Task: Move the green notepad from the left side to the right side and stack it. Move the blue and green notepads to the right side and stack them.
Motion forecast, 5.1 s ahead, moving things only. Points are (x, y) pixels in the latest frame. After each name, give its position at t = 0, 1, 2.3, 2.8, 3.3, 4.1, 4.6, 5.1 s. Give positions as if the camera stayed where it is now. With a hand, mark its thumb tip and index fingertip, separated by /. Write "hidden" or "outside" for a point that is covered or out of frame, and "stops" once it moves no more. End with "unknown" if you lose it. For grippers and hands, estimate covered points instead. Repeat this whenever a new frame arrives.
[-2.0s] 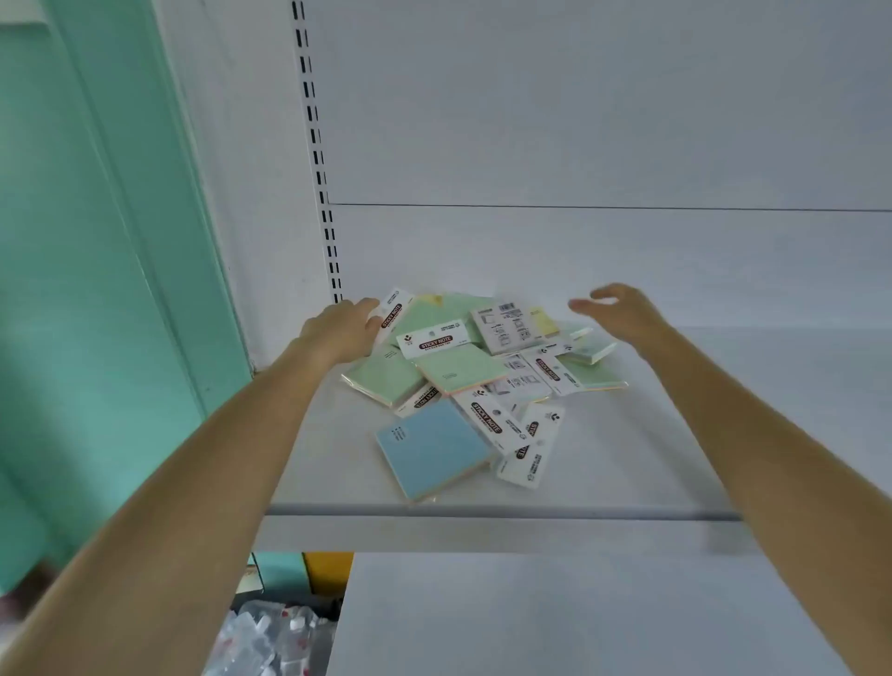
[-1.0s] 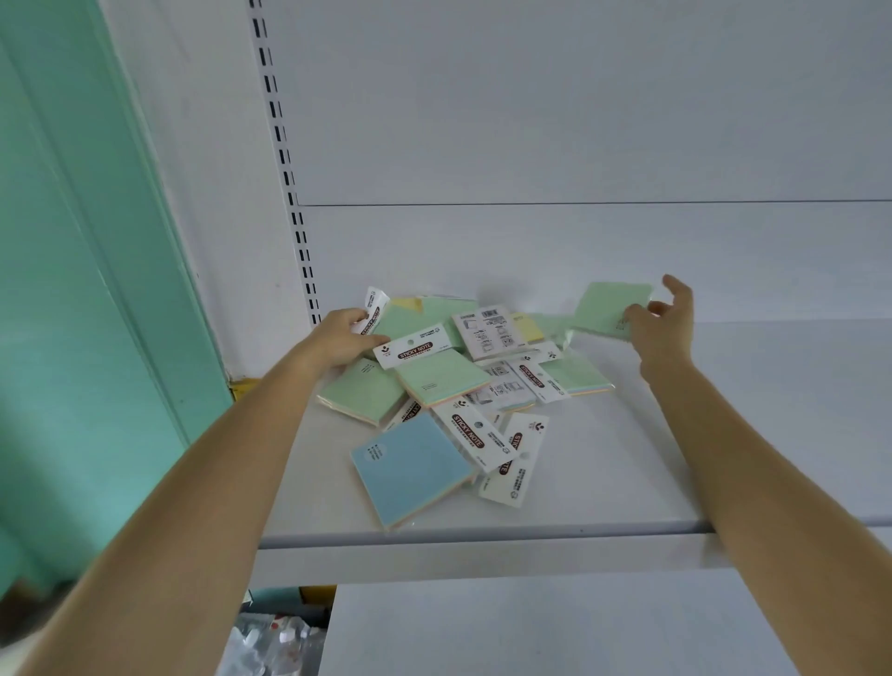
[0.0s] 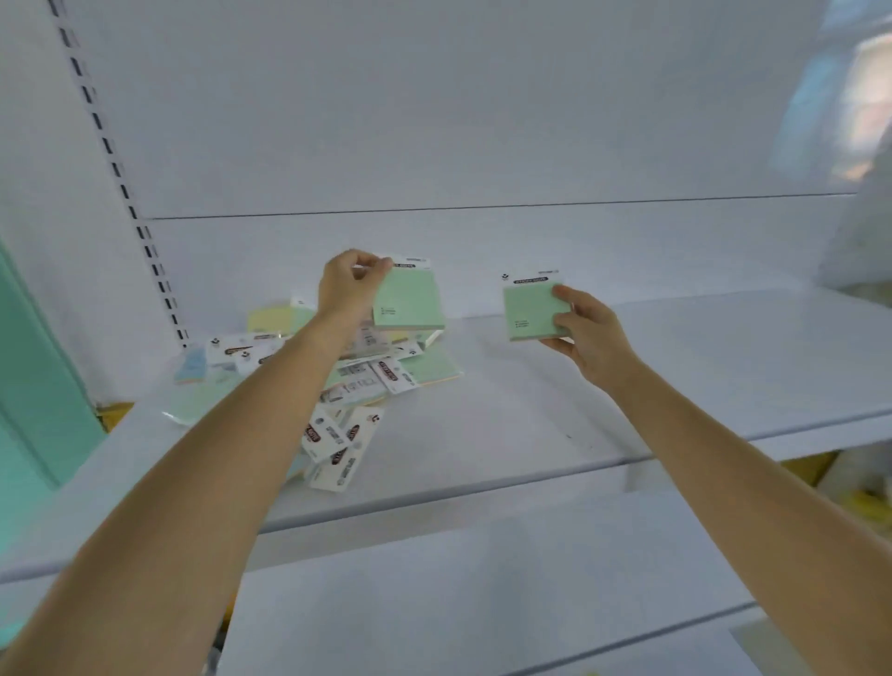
green sticky note pad: (407, 294) (703, 295) (835, 284) (845, 291) hidden hidden hidden hidden
green sticky note pad: (535, 307) (837, 305) (856, 300) (856, 304) hidden hidden hidden hidden
blue sticky note pad: (250, 462) (250, 462) (250, 462) (250, 462) (250, 462) (250, 462) (250, 462) (288, 461)
green sticky note pad: (431, 367) (431, 367) (431, 367) (431, 367) (431, 367) (431, 367) (431, 367) (455, 393)
left hand: (389, 256)/(386, 261) (688, 286)/(679, 270) (829, 285)/(802, 274) (856, 296)/(822, 289) (806, 280)/(772, 273) (488, 384)/(454, 371) (246, 475)/(195, 438) (338, 474)/(250, 451)
right hand: (557, 321)/(548, 292) (870, 311)/(851, 293) (888, 279)/(859, 289) (880, 278)/(849, 284) (845, 291)/(825, 276) (594, 386)/(555, 368) (423, 377)/(412, 350) (466, 398)/(472, 390)

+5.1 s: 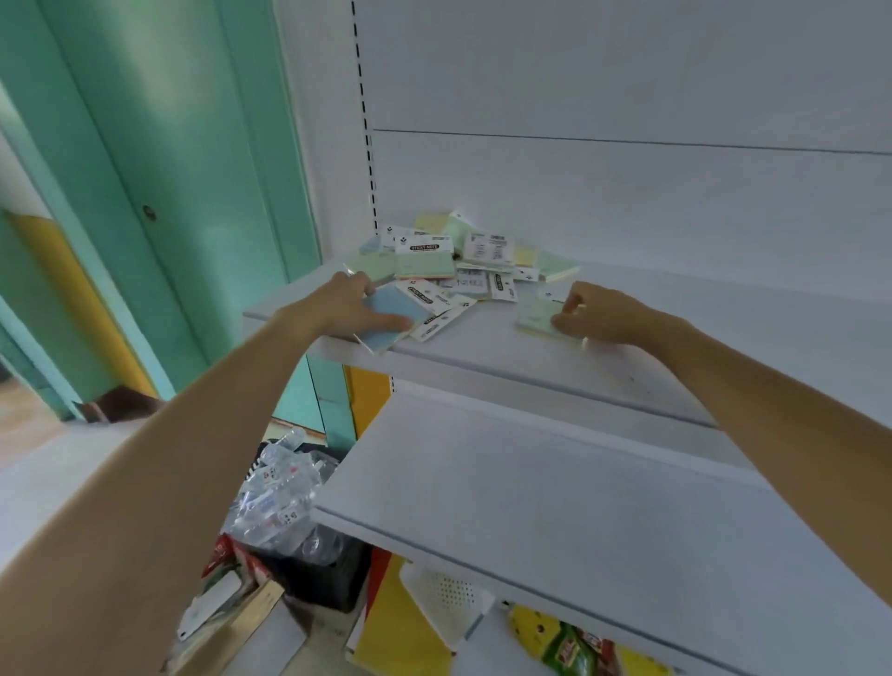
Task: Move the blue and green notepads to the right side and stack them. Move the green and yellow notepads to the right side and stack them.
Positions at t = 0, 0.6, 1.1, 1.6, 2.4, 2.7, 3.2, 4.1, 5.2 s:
blue sticky note pad: (394, 311) (470, 318) (623, 308) outside outside outside outside outside outside
green sticky note pad: (546, 315) (624, 345) (773, 356) outside outside outside outside stops
left hand: (419, 328)/(377, 298) (433, 303)/(457, 276) (585, 300)/(597, 273) outside outside outside outside (880, 285)/(837, 264) (474, 263)/(471, 236)
right hand: (552, 320)/(565, 318) (622, 339)/(621, 327) (844, 359)/(814, 323) outside outside outside outside outside (532, 250)/(520, 238)

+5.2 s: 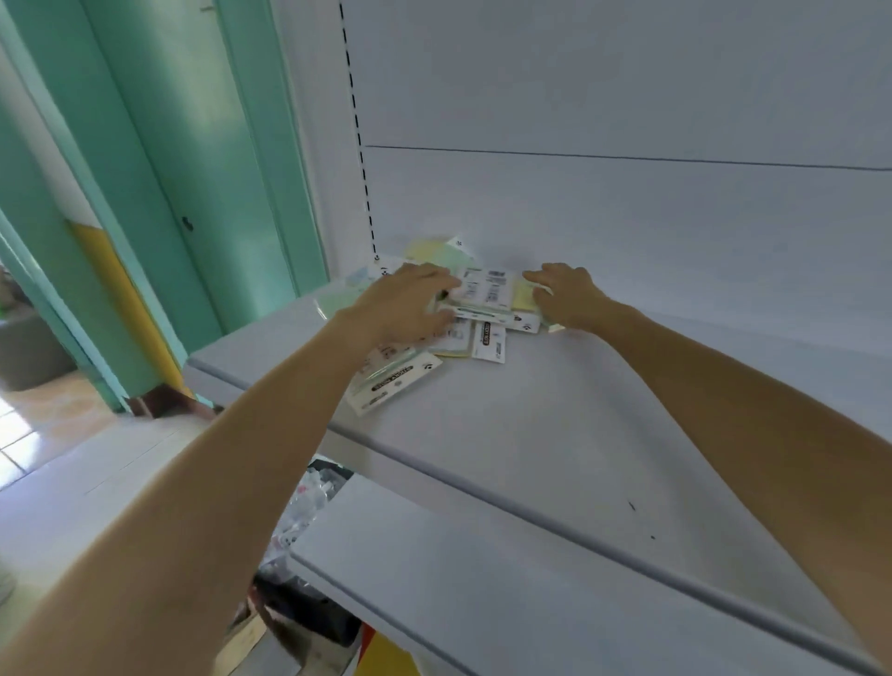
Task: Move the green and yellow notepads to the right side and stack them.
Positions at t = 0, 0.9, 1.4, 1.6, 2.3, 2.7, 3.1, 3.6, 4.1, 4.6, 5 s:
green sticky note pad: (484, 289) (503, 263) (503, 257) (516, 248) outside outside outside outside outside outside outside
yellow sticky note pad: (525, 294) (557, 313) (577, 330) (599, 334) outside outside outside stops
left hand: (455, 309)/(457, 274) (499, 231)/(491, 225) (481, 249)/(479, 191) (492, 236)/(507, 215) outside outside outside outside outside outside outside
right hand: (536, 290)/(527, 273) (567, 318)/(555, 284) (567, 328)/(580, 319) (625, 329)/(604, 307) outside outside outside outside outside outside outside

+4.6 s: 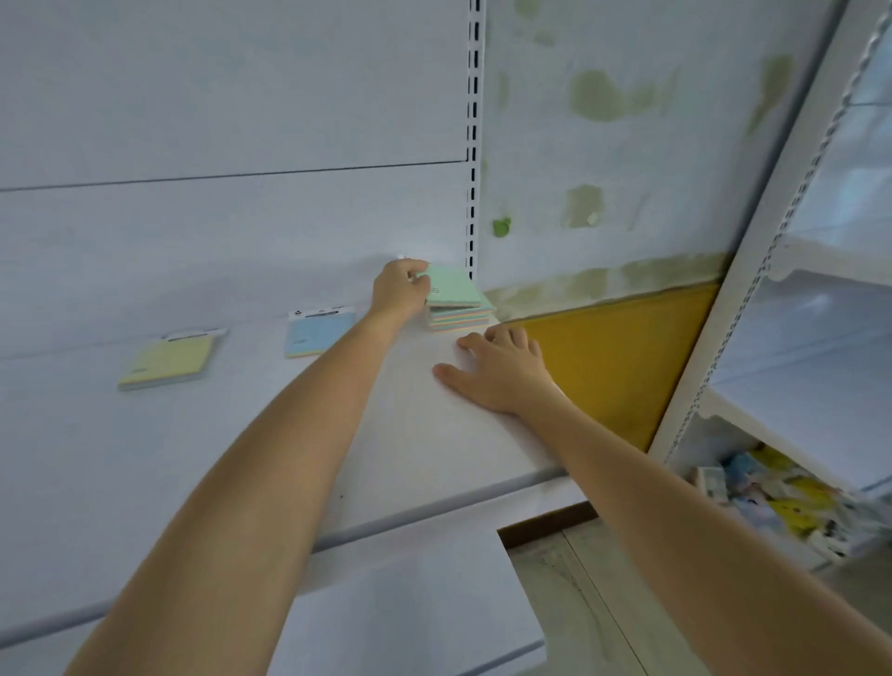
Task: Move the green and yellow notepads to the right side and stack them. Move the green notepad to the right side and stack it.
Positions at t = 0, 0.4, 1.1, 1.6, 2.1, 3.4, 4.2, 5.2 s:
green sticky note pad: outside outside outside outside outside outside (139, 362) (375, 255)
green sticky note pad: outside outside outside outside outside outside (294, 413) (449, 281)
left hand: (423, 283)/(423, 269) (448, 305)/(442, 283) (169, 332)/(172, 305) outside outside outside (48, 390)/(93, 334) (346, 264)/(343, 233)
right hand: (438, 364)/(460, 339) (439, 363)/(462, 341) (265, 377)/(284, 370) outside outside outside (320, 423)/(326, 376) (482, 278)/(472, 290)

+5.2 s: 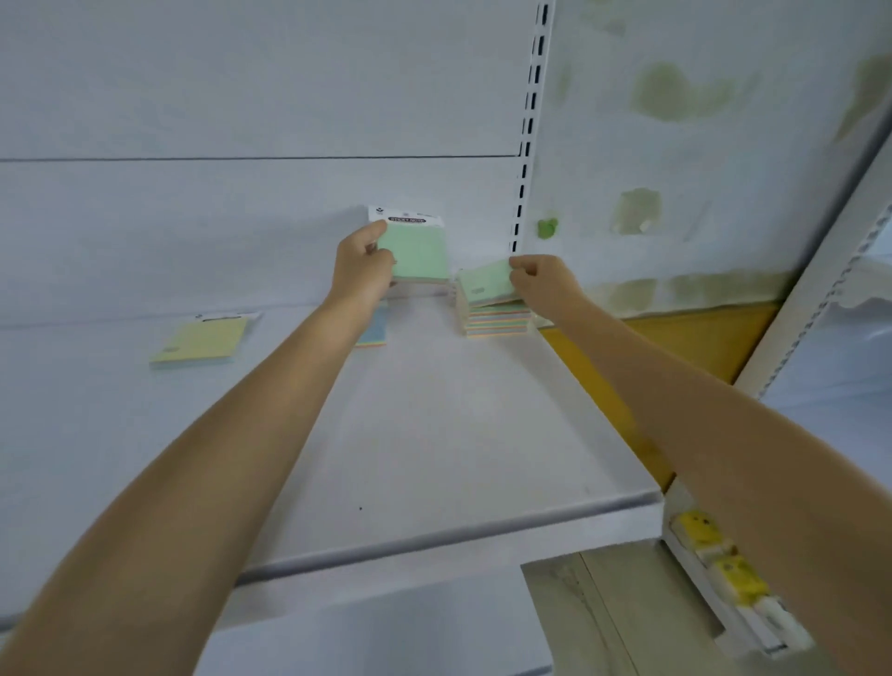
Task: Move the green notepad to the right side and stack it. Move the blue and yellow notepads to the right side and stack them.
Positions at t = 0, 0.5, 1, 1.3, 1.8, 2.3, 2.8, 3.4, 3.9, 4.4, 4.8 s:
green sticky note pad: (414, 250) (471, 256) (501, 275) (493, 277) stops
green sticky note pad: (489, 283) (510, 293) (510, 293) hidden hidden hidden hidden hidden hidden hidden hidden
left hand: (384, 258)/(383, 225) (453, 263)/(444, 235) (501, 283)/(481, 282) (457, 280)/(439, 266) (60, 372)/(62, 341) outside outside outside outside outside outside
right hand: (525, 283)/(513, 295) (531, 284)/(539, 260) (489, 358)/(531, 315) (500, 346)/(544, 305) (101, 457)/(140, 366) outside outside outside outside outside outside

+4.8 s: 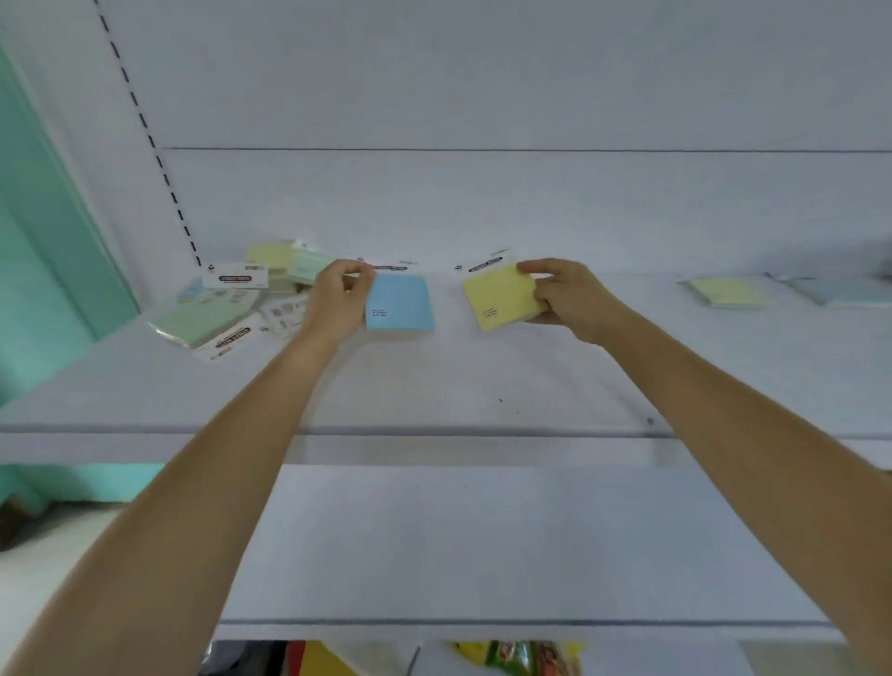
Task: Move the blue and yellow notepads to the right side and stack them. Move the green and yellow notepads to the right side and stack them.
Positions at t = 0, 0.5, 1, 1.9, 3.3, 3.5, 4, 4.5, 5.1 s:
blue sticky note pad: (399, 298) (629, 290) (696, 278) (813, 254) (874, 286) (874, 286) hidden hidden hidden
yellow sticky note pad: (500, 294) (757, 304) (770, 269) (726, 285) (726, 285) (726, 285) (726, 285) hidden hidden
green sticky note pad: (203, 318) (203, 318) (203, 318) (203, 318) (203, 318) (203, 318) (203, 318) (203, 318) (224, 319)
sticky note pack with barcode: (283, 315) (283, 315) (283, 315) (283, 315) (283, 315) (283, 315) (283, 315) (283, 315) (329, 317)
left hand: (368, 271)/(370, 270) (601, 285)/(586, 260) (669, 275)/(665, 251) (779, 251)/(767, 232) (876, 260)/(801, 242) (738, 269)/(701, 245) (361, 335)/(336, 310) (182, 331)/(169, 308) (217, 326)/(196, 323)
right hand: (541, 293)/(513, 269) (806, 307)/(767, 283) (808, 268)/(776, 252) outside outside/(885, 270) (796, 320)/(768, 282) (468, 378)/(443, 350) (280, 331)/(283, 310) (289, 332)/(312, 315)

